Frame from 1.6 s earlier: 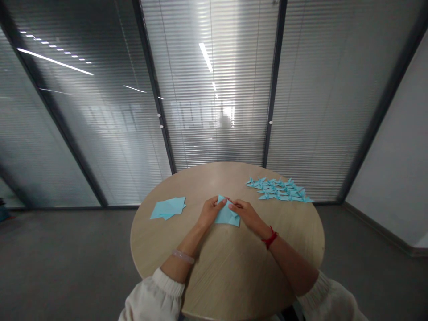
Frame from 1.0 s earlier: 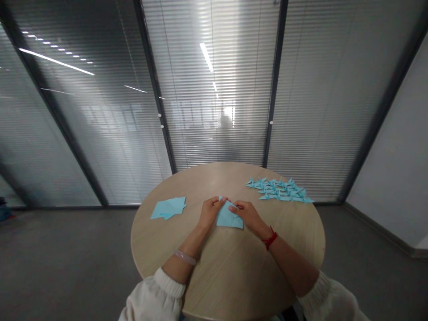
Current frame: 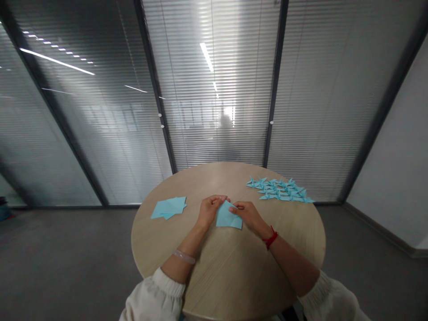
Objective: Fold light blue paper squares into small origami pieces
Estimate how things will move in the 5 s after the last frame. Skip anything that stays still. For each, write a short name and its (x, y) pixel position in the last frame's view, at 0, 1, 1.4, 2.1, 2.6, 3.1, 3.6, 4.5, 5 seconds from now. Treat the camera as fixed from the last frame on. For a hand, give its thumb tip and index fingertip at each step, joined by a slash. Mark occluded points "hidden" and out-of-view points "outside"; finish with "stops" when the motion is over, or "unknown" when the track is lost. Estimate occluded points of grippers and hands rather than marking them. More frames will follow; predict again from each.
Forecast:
partly folded light blue origami paper: (228, 215) (228, 218) (228, 220) (227, 216) (226, 214) (227, 213) (235, 211) (234, 217) (225, 202)
left hand: (227, 198)/(229, 200) (232, 203)/(227, 208) (232, 204)/(227, 209) (228, 200)/(224, 206) (228, 201)/(224, 201) (226, 200)/(222, 198) (226, 201)/(228, 199) (231, 205)/(233, 209) (224, 199)/(225, 203)
right hand: (229, 209)/(229, 212) (228, 211)/(231, 217) (229, 209)/(236, 217) (231, 207)/(233, 215) (232, 206)/(234, 214) (234, 204)/(233, 209) (241, 197)/(240, 200) (237, 200)/(234, 203) (235, 209)/(227, 204)

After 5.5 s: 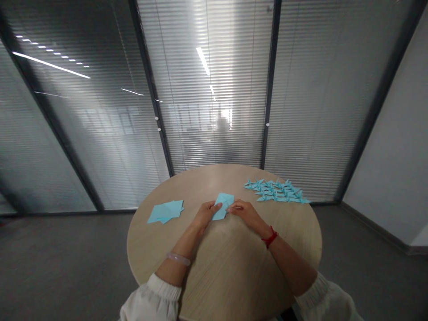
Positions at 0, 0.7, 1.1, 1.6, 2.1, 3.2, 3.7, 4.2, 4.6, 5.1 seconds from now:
partly folded light blue origami paper: (223, 205) (222, 204) (226, 206) (228, 206) (227, 207) (239, 198) stops
left hand: (224, 204)/(225, 209) (224, 210)/(227, 208) (230, 215)/(232, 212) (228, 207)/(232, 212) (231, 211)/(230, 218) (227, 207)/(224, 200) (226, 206)/(225, 203) (227, 207)/(225, 206) (227, 208)/(225, 203) (227, 207)/(224, 207)
right hand: (228, 209)/(227, 212) (230, 211)/(228, 211) (231, 207)/(232, 211) (231, 207)/(233, 208) (231, 209)/(236, 200) (242, 196)/(248, 189) stops

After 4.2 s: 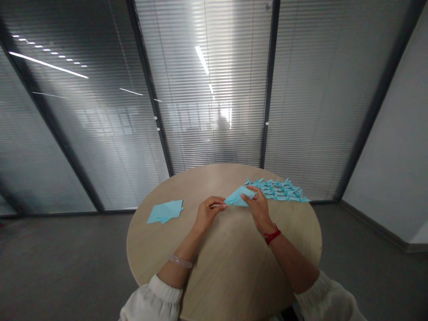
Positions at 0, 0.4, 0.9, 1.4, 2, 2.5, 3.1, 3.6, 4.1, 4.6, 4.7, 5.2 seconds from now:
left hand: (227, 207)/(225, 205) (228, 207)/(225, 202) (227, 206)/(224, 206) (228, 205)/(221, 198) (227, 204)/(220, 196) (222, 199)/(220, 197) (220, 197)/(220, 196) (220, 198)/(218, 193) (219, 196)/(225, 200) (227, 201)/(229, 205) (228, 202)/(230, 206) (231, 204)/(232, 208)
right hand: (242, 195)/(247, 187) (242, 195)/(246, 188) (241, 195)/(246, 187) (238, 198)/(242, 188) (234, 202)/(238, 192) (235, 200)/(240, 192) (236, 199)/(240, 191) (236, 199)/(240, 191) (236, 199)/(240, 192) (235, 200)/(239, 192) stops

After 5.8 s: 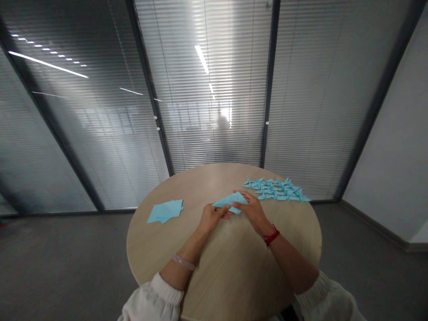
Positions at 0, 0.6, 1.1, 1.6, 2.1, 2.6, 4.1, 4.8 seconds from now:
partly folded light blue origami paper: (231, 202) (231, 203) (230, 203) (229, 204) (229, 200) (228, 199) (222, 199) (231, 212)
left hand: (232, 206)/(232, 210) (233, 208)/(234, 216) (233, 208)/(233, 225) (235, 210)/(235, 224) (233, 208)/(231, 220) (235, 214)/(228, 203) (217, 197)/(212, 188) (227, 207)/(229, 205)
right hand: (233, 203)/(234, 192) (233, 204)/(233, 194) (234, 200)/(233, 193) (234, 200)/(235, 198) (236, 198)/(236, 197) (238, 197)/(237, 196) (230, 208)/(229, 207) (232, 206)/(232, 201)

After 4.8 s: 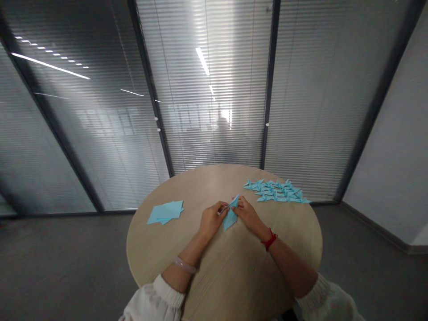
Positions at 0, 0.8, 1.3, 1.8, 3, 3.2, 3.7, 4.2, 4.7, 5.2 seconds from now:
partly folded light blue origami paper: (231, 214) (229, 212) (227, 211) (224, 212) (221, 214) (222, 214) (226, 218) (227, 218) stops
left hand: (227, 209)/(229, 207) (225, 204)/(226, 208) (222, 200)/(224, 207) (220, 198)/(222, 205) (222, 202)/(222, 205) (223, 202)/(222, 205) (229, 206)/(228, 207) stops
right hand: (232, 208)/(232, 202) (234, 203)/(232, 198) (235, 203)/(231, 199) (235, 207)/(226, 204) (232, 213)/(223, 209) (233, 206)/(227, 202) (229, 211)/(233, 219) stops

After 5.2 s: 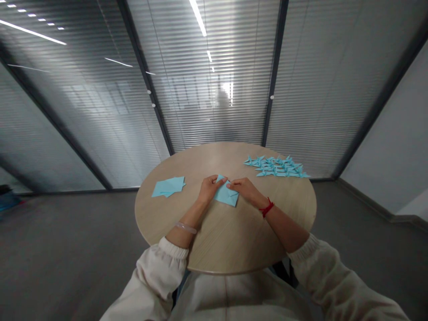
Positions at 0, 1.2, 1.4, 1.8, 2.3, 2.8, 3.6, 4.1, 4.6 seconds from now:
left hand: (228, 179)/(223, 186) (225, 177)/(220, 185) (224, 177)/(220, 183) (221, 174)/(215, 186) (227, 179)/(219, 186) (229, 184)/(215, 188) (227, 183)/(225, 180) (225, 182)/(224, 178) (225, 182)/(220, 174)

